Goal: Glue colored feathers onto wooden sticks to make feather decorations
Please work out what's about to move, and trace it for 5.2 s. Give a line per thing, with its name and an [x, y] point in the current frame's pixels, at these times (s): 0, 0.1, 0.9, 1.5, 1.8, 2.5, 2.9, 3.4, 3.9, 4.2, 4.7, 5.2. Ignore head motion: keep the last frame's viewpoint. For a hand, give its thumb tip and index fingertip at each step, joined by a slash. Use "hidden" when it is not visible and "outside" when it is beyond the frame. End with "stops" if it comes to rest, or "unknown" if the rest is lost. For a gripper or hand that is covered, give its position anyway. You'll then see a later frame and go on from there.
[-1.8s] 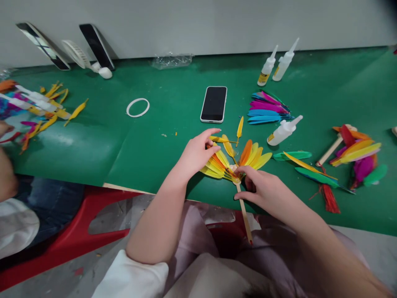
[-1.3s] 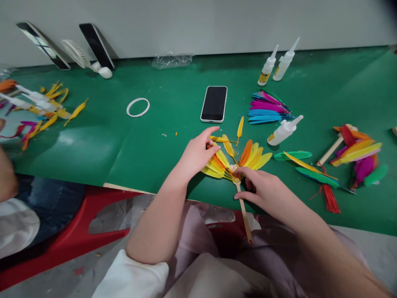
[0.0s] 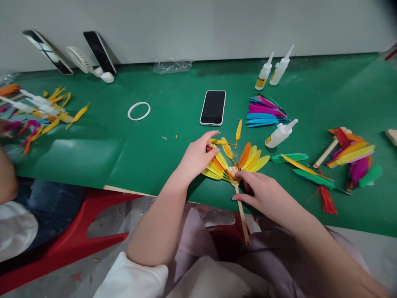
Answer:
left hand: [217, 150]/[220, 133] [217, 150]/[220, 132] [216, 140]/[216, 139] [208, 139]/[210, 139] [219, 125]/[223, 127] [227, 149]/[232, 137] [228, 149]/[233, 136] [222, 139]/[227, 125] [226, 148]/[231, 128] [225, 148]/[230, 129] [224, 149]/[231, 132] [220, 138]/[225, 129]
right hand: [235, 195]/[235, 179] [235, 195]/[234, 177] [240, 161]/[242, 164] [240, 158]/[245, 162] [247, 159]/[252, 163] [242, 171]/[242, 173] [240, 179]/[234, 178] [239, 179]/[234, 177] [239, 180]/[234, 178] [243, 178]/[235, 176] [245, 181]/[234, 179] [243, 181]/[236, 180]

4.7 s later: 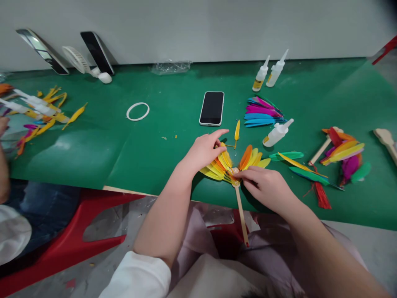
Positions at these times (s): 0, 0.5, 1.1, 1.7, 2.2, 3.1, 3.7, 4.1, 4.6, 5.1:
white glue bottle: [277, 134] [277, 134] [277, 134] [277, 134] [277, 134] [276, 134] [347, 135] [335, 154] [327, 157] [337, 155]
golden yellow feather: [226, 156] [224, 154] [227, 155] [230, 150] [238, 141] [269, 219] [268, 217] [265, 220] [265, 221] [264, 224]
left hand: [224, 148]/[230, 132] [220, 137]/[224, 128] [224, 143]/[227, 133] [226, 141]/[231, 127] [247, 150]/[246, 137] [274, 202]/[286, 198] [273, 201]/[284, 197] [274, 201]/[287, 198] [274, 202]/[288, 200] [275, 205]/[283, 201]
right hand: [244, 178]/[234, 177] [242, 179]/[235, 178] [245, 179]/[234, 176] [256, 163]/[249, 158] [243, 166]/[240, 172] [269, 141]/[277, 137] [347, 138]/[339, 122] [378, 143]/[323, 146] [338, 145]/[314, 154] [365, 142]/[325, 149]

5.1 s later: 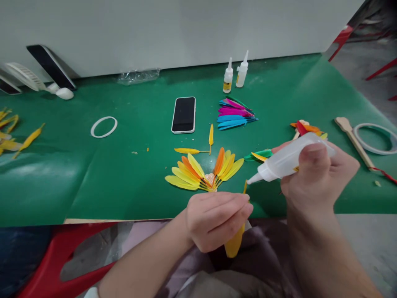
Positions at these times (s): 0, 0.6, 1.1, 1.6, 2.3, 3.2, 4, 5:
white glue bottle: [288, 159] [286, 155] [285, 154] [294, 121] [252, 139] stops
golden yellow feather: [235, 239] [237, 242] [237, 247] [189, 221] [184, 155] [196, 162] [199, 164] [200, 165]
left hand: [242, 218]/[250, 211] [246, 220]/[252, 213] [246, 226]/[255, 219] [206, 190]/[213, 176] [190, 153]/[179, 124] [199, 160]/[198, 136] [201, 161]/[203, 140] [201, 153]/[203, 137]
right hand: [306, 146]/[280, 152] [298, 138]/[281, 155] [296, 133]/[280, 153] [306, 122]/[292, 123] [244, 148]/[250, 136] [223, 201]/[225, 191] [217, 209]/[212, 182] [216, 207]/[211, 183]

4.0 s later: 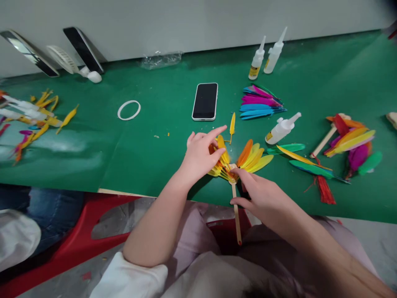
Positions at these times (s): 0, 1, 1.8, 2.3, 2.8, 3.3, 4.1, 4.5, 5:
slender golden yellow feather: [210, 137] [210, 137] [210, 137] [210, 137] [209, 139] [211, 139] [227, 147] [243, 136] [220, 127]
left hand: [223, 149]/[226, 127] [222, 140]/[225, 125] [225, 140]/[229, 128] [208, 135]/[209, 130] [207, 137]/[206, 137] [205, 141]/[207, 140] [216, 138]/[225, 134] [229, 134]/[221, 103] [226, 132]/[209, 107]
right hand: [235, 197]/[231, 171] [234, 195]/[230, 172] [232, 187]/[234, 176] [235, 175]/[235, 172] [235, 175]/[230, 169] [233, 182]/[229, 176] [257, 143]/[239, 161] [237, 160]/[236, 170] [287, 131]/[298, 117]

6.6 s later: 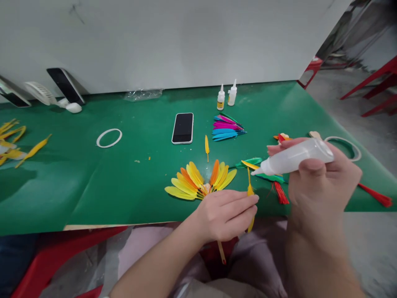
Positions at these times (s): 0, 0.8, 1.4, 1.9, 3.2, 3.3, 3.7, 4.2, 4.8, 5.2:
white glue bottle: [295, 157] [288, 157] [290, 159] [298, 157] [260, 143] [256, 142] [248, 140] stops
slender golden yellow feather: [251, 201] [254, 203] [253, 202] [252, 203] [174, 142] [174, 142] [163, 141] [156, 142] [186, 147] [186, 148]
long golden yellow feather: [249, 165] [249, 165] [249, 165] [249, 165] [249, 165] [249, 165] [249, 165] [245, 171] [221, 137] [214, 146]
left hand: [254, 214]/[257, 213] [256, 219]/[258, 218] [254, 217]/[256, 216] [253, 218]/[256, 217] [179, 140]/[174, 141] [178, 140]/[173, 141] [168, 140]/[163, 141] [160, 139]/[156, 141] [190, 147]/[189, 143] [192, 149]/[190, 144]
right hand: [308, 157]/[289, 147] [298, 157]/[283, 147] [297, 161]/[283, 148] [324, 156]/[293, 146] [249, 149]/[258, 134] [247, 150]/[253, 137] [251, 147]/[256, 136] [257, 167]/[261, 169] [236, 138]/[238, 141] [225, 146]/[229, 147]

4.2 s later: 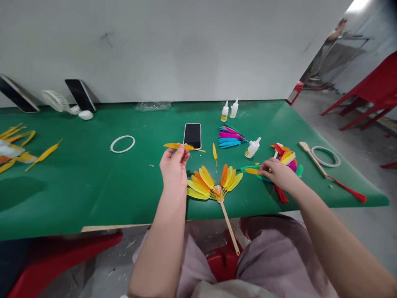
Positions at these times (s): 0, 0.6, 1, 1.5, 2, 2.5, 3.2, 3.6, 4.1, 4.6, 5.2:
slender golden yellow feather: [181, 147] [205, 151] [207, 151] [205, 153] [202, 153] [201, 154] [204, 165] [211, 171] stops
long golden yellow feather: [253, 171] [246, 142] [238, 149] [244, 148] [248, 147] [245, 149] [224, 165] [224, 166] [229, 168] [229, 172] [225, 171]
left hand: [185, 145]/[180, 146] [210, 152]/[207, 148] [212, 152]/[209, 149] [211, 155]/[207, 151] [208, 153]/[204, 151] [206, 155]/[202, 151] [208, 164]/[205, 153] [213, 171]/[212, 159] stops
right hand: [260, 170]/[263, 172] [247, 145]/[248, 147] [238, 151]/[240, 152] [243, 149]/[244, 149] [245, 148]/[247, 149] [243, 150]/[244, 150] [222, 169]/[225, 169] [222, 169]/[225, 169] [227, 172]/[230, 166] [226, 177]/[227, 166] [231, 166]/[231, 158]

